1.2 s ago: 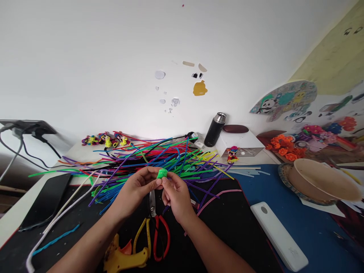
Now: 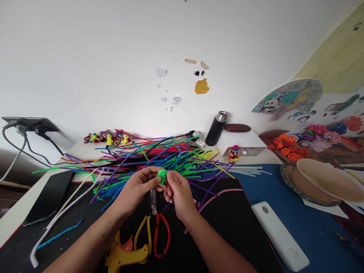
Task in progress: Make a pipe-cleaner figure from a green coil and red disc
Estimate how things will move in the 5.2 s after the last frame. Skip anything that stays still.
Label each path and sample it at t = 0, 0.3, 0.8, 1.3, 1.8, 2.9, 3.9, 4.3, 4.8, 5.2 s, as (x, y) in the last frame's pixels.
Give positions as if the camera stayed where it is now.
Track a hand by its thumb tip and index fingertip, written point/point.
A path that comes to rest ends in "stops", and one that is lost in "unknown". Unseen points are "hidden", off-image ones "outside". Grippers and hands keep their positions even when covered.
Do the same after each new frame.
left hand: (165, 178)/(163, 175) (166, 179)/(164, 176) (167, 178)/(164, 174) (166, 178)/(164, 173) (165, 178)/(164, 174) (163, 177)/(164, 173) (164, 179)/(164, 172) (164, 177)/(164, 171) (165, 178)/(168, 170) (166, 180)/(169, 170)

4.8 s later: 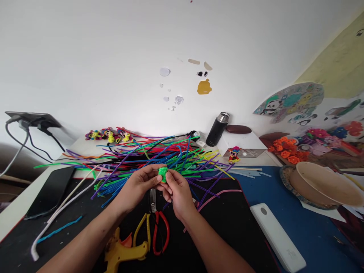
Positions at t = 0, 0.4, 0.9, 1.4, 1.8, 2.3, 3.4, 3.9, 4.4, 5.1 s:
green pipe-cleaner coil with red disc base: (163, 174) (163, 174) (163, 174) (162, 175) (161, 176) (161, 176) (160, 175) (161, 176) (160, 175) (155, 179)
left hand: (166, 176)/(168, 169) (166, 178)/(169, 168) (167, 181)/(171, 166) (169, 185)/(171, 168) (169, 187)/(171, 167) (170, 186)/(172, 169) (168, 185)/(168, 169) (168, 183)/(169, 168) (167, 183)/(167, 167) (158, 190)/(163, 169)
right hand: (166, 171)/(163, 176) (167, 171)/(164, 178) (168, 170)/(165, 179) (166, 171)/(164, 180) (167, 171)/(165, 180) (167, 170)/(164, 180) (163, 172)/(163, 183) (165, 172)/(164, 185) (164, 173)/(163, 185) (159, 180)/(159, 187)

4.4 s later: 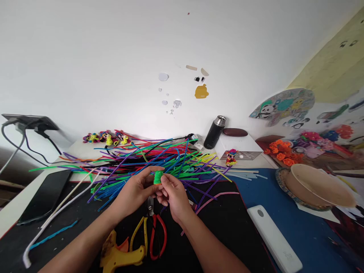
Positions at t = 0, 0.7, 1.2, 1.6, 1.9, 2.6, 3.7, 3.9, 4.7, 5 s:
green pipe-cleaner coil with red disc base: (158, 177) (153, 182) (149, 183) (151, 185) (149, 186) (148, 188) stops
left hand: (165, 185)/(165, 169) (156, 192)/(161, 172) (154, 195)/(159, 175) (156, 193)/(159, 171) (154, 196)/(157, 177) (153, 196)/(154, 171) (148, 193)/(152, 185) (151, 193)/(155, 180) (149, 192)/(154, 185) (149, 192)/(153, 185)
right hand: (162, 175)/(161, 187) (157, 182)/(157, 189) (154, 186)/(152, 194) (154, 185)/(154, 189) (151, 187)/(151, 186) (148, 188)/(152, 188) stops

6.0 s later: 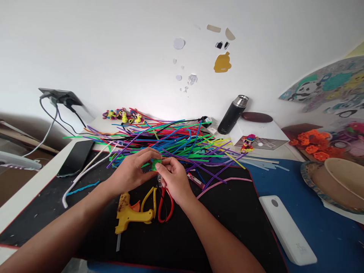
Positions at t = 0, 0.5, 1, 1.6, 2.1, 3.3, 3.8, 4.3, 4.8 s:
green pipe-cleaner coil with red disc base: (156, 165) (156, 163) (151, 168) (150, 168) (153, 169) (150, 172) (152, 169) (158, 163) (157, 160)
left hand: (159, 168)/(161, 162) (160, 175)/(162, 157) (149, 162)/(155, 162) (151, 160)/(153, 163) (153, 161)/(157, 161) (151, 166)/(156, 168) (152, 161)/(155, 162) (157, 161)/(162, 160) (156, 159)/(159, 156)
right hand: (154, 163)/(161, 166) (156, 162)/(157, 165) (151, 166)/(153, 169) (151, 166)/(153, 172) (149, 167)/(152, 172) (142, 173)/(147, 175) (143, 173)/(150, 173) (149, 168)/(157, 169) (152, 166)/(158, 167)

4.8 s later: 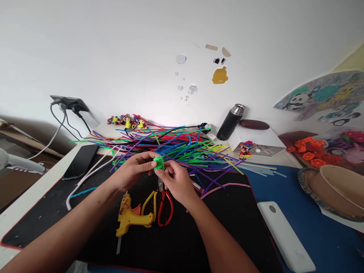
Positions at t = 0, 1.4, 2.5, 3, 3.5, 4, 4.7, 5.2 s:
green pipe-cleaner coil with red disc base: (159, 164) (158, 167) (157, 167) (156, 166) (156, 165) (156, 163) (151, 160) (157, 166)
left hand: (158, 163)/(160, 160) (158, 164)/(161, 162) (160, 171)/(162, 166) (160, 167)/(162, 162) (156, 164)/(159, 160) (157, 170)/(159, 158) (153, 165)/(156, 154) (157, 168)/(157, 164)
right hand: (154, 170)/(159, 172) (158, 167)/(157, 170) (159, 166)/(161, 173) (160, 165)/(160, 172) (155, 169)/(158, 170) (156, 168)/(157, 170) (160, 164)/(157, 164) (159, 166)/(159, 167)

